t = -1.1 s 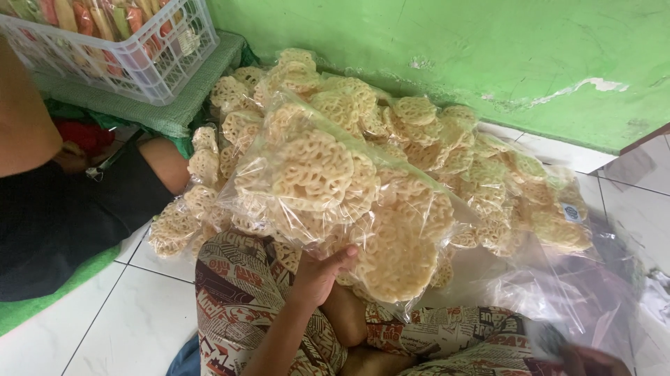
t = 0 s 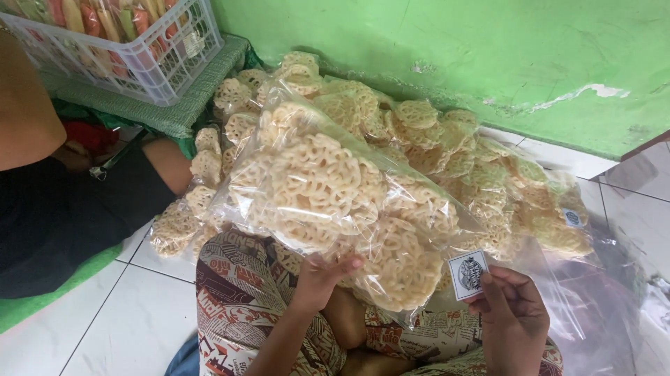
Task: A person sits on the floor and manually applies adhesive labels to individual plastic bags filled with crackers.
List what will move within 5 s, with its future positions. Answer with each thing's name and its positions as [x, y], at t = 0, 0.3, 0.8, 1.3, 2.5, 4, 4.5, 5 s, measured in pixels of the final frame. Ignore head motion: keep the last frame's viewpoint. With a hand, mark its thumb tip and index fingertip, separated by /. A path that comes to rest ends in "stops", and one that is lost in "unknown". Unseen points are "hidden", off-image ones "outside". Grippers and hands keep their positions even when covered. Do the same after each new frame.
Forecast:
square white label with black logo: [468, 275] [466, 272] [440, 260] [412, 253] [402, 252] [389, 243] [382, 238] [365, 223]
left hand: [354, 266]/[324, 288] [357, 267]/[337, 290] [365, 276]/[338, 298] [364, 274]/[354, 293] [357, 270]/[354, 284] [357, 269]/[355, 283] [357, 267]/[349, 288] [346, 260]/[333, 283]
right hand: [489, 282]/[491, 271] [483, 281]/[487, 271] [461, 280]/[468, 265] [434, 273]/[428, 248] [416, 271]/[417, 252] [411, 268]/[407, 251] [405, 263]/[406, 243] [432, 259]/[460, 241]

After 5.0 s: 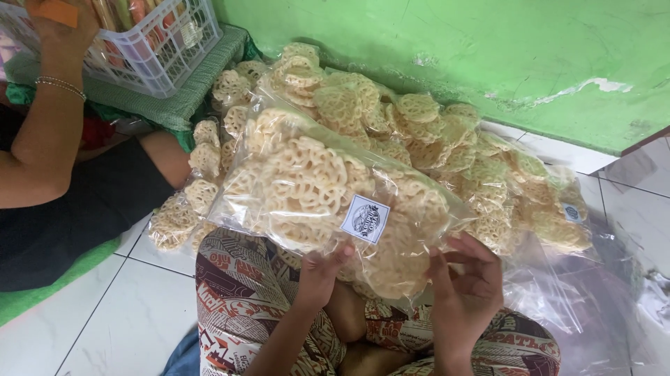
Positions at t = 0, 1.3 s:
clear plastic bag of crackers: [337, 201] [608, 218]
square white label with black logo: [365, 219] [631, 216]
left hand: [346, 256]/[333, 279] [360, 268]/[356, 249]
right hand: [433, 256]/[461, 237] [639, 251]/[643, 260]

